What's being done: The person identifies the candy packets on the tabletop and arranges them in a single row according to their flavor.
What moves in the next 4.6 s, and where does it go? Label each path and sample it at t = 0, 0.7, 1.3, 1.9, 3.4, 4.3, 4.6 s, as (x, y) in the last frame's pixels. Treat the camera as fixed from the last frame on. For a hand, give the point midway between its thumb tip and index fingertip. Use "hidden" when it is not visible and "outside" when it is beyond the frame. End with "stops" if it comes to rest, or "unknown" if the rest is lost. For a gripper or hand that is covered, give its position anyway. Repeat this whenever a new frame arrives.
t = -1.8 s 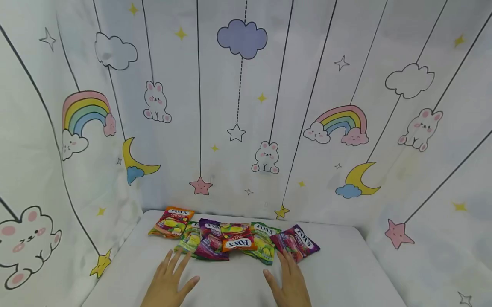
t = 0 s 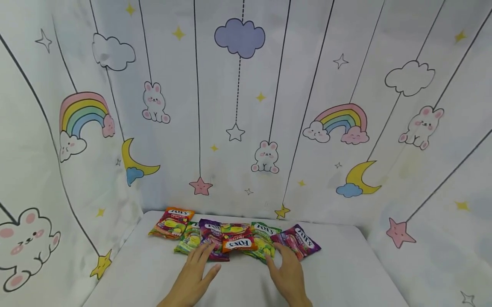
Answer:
left hand: (219, 255) (222, 252) (226, 249) stops
right hand: (271, 251) (268, 245) (262, 240) (257, 239) (252, 238) stops

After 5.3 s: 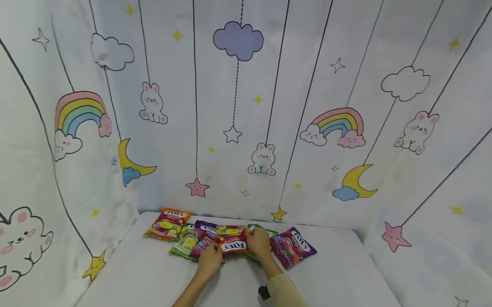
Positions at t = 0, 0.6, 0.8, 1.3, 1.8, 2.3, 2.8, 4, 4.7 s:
orange Fox's fruits candy packet: (232, 240) (233, 240) (232, 240) (232, 238) (233, 236) (232, 233) (228, 233) (218, 233) (209, 239)
left hand: (222, 250) (221, 248) (221, 248) (222, 247) (222, 244) (218, 242) (215, 240) (201, 241) (190, 246)
right hand: (248, 236) (249, 236) (249, 236) (248, 235) (249, 232) (248, 230) (245, 230) (236, 229) (227, 236)

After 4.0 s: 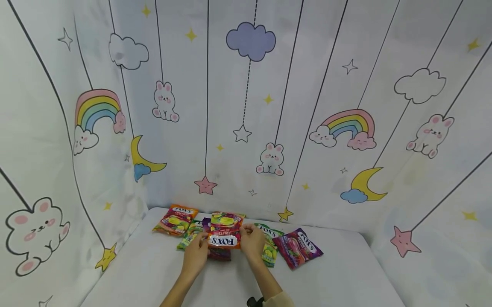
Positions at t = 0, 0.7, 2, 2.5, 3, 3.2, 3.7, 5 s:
orange Fox's fruits candy packet: (225, 230) (217, 236) (191, 250) (179, 256) (170, 263) (165, 264) (158, 269) (146, 280)
left hand: (208, 238) (198, 242) (169, 259) (158, 264) (145, 272) (142, 274) (132, 280) (117, 293)
right hand: (243, 228) (234, 234) (208, 248) (198, 254) (187, 261) (184, 264) (177, 270) (163, 281)

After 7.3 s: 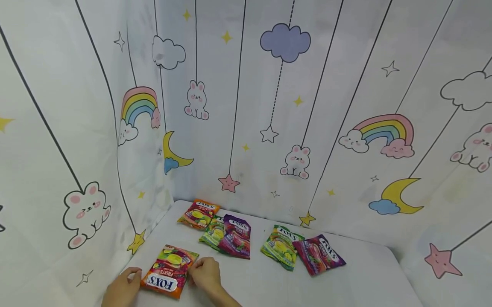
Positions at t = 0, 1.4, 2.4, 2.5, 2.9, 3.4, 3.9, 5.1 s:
left hand: (139, 275) (148, 251) (162, 240) (163, 239) (167, 236) (170, 236) (173, 233) (178, 227)
right hand: (191, 272) (198, 252) (204, 242) (204, 241) (203, 240) (203, 237) (205, 233) (208, 223)

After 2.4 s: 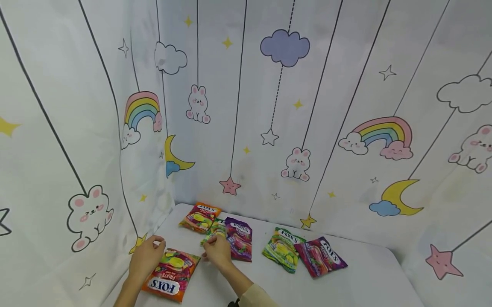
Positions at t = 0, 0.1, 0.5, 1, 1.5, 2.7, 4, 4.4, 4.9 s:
left hand: (164, 243) (165, 242) (169, 239) (172, 239) (175, 236) (180, 230) (186, 218) stops
right hand: (206, 245) (206, 244) (205, 243) (205, 240) (207, 235) (210, 226) (210, 227) (211, 225) (213, 222)

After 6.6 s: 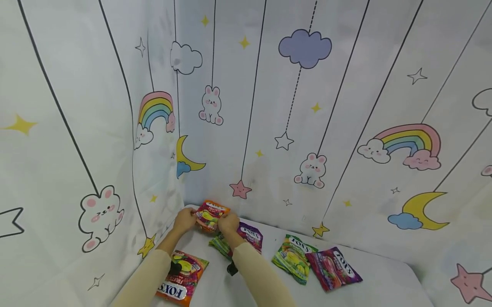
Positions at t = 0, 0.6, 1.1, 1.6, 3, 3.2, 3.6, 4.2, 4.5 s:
orange Fox's fruits candy packet: (211, 216) (211, 213) (211, 214) (211, 215) (216, 222) (217, 224) (218, 228) (218, 238) (218, 241)
left hand: (196, 215) (197, 213) (197, 214) (197, 213) (200, 222) (200, 224) (201, 227) (201, 237) (202, 241)
right hand: (222, 220) (222, 219) (223, 221) (222, 221) (227, 228) (228, 230) (229, 234) (230, 244) (231, 247)

